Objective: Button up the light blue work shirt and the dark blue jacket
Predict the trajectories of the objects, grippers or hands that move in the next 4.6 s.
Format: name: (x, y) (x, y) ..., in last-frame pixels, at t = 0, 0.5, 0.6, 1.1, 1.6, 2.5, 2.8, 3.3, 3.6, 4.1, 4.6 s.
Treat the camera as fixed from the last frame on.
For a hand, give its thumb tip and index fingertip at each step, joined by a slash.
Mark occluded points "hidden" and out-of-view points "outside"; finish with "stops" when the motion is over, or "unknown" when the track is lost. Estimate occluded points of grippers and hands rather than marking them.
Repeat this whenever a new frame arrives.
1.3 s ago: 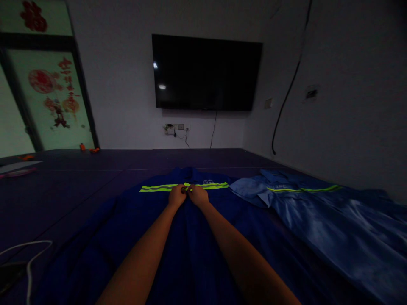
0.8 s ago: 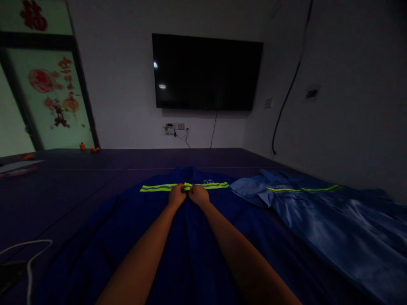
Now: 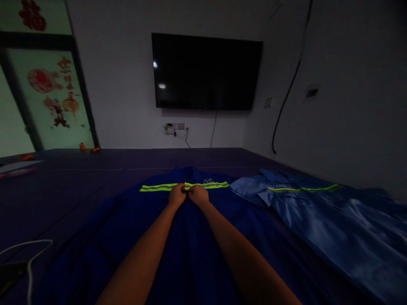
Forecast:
left hand: (184, 194)/(187, 187) (185, 194)/(189, 187) (185, 194)/(189, 187) (183, 193)/(186, 187) (182, 193)/(187, 188) (186, 216)/(188, 208) (185, 216)/(188, 211) (184, 215)/(190, 215) (183, 216)/(189, 216) (184, 217)/(192, 214) (185, 215)/(194, 202)
right hand: (191, 193)/(189, 194) (191, 193)/(188, 192) (191, 193)/(187, 191) (192, 193)/(189, 191) (193, 192)/(189, 192) (192, 210)/(189, 206) (186, 209)/(187, 209) (190, 210)/(188, 214) (193, 212)/(188, 214) (190, 213)/(190, 212) (196, 206)/(191, 209)

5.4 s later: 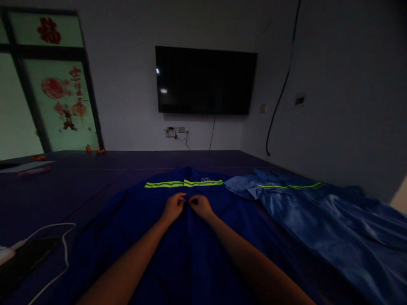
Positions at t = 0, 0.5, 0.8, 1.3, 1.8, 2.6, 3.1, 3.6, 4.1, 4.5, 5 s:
left hand: (183, 202)/(187, 195) (182, 204)/(188, 203) (185, 203)/(187, 204) (184, 205)/(187, 205) (184, 206)/(186, 205) stops

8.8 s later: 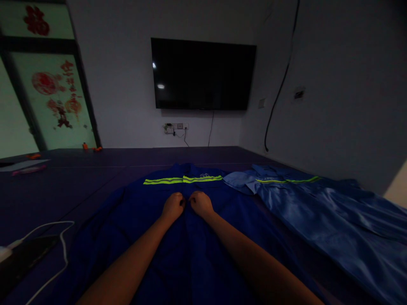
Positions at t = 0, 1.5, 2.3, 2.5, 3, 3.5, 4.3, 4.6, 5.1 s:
left hand: (183, 203)/(185, 205) (185, 204)/(186, 207) (185, 202)/(187, 204) (184, 202)/(185, 204) (182, 209)/(187, 207) (183, 228)/(192, 223) (190, 241)/(193, 244) (197, 252)/(198, 255) (193, 243)/(194, 245)
right hand: (193, 201)/(188, 202) (193, 201)/(187, 199) (190, 200)/(187, 200) (191, 198)/(189, 198) (190, 207)/(189, 205) (194, 228)/(189, 219) (193, 228)/(188, 219) (190, 230)/(191, 233) (197, 237)/(197, 235)

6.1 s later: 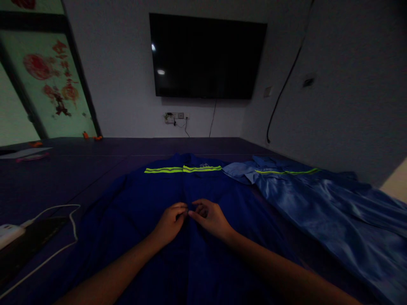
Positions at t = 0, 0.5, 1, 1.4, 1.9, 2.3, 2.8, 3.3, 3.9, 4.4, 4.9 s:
left hand: (187, 212)/(192, 219) (186, 208)/(192, 210) (188, 210)/(190, 219) (185, 211)/(191, 208) (186, 210)/(193, 208) (186, 210)/(190, 211) (187, 213)/(192, 211) (182, 213)/(190, 209) (182, 213)/(190, 210) (183, 214)/(189, 213) (183, 217)/(188, 215)
right hand: (190, 214)/(191, 206) (195, 209)/(189, 208) (193, 212)/(191, 213) (192, 213)/(190, 214) (192, 213)/(190, 214) (192, 213)/(189, 214) (192, 215)/(189, 214) (194, 215)/(191, 215) stops

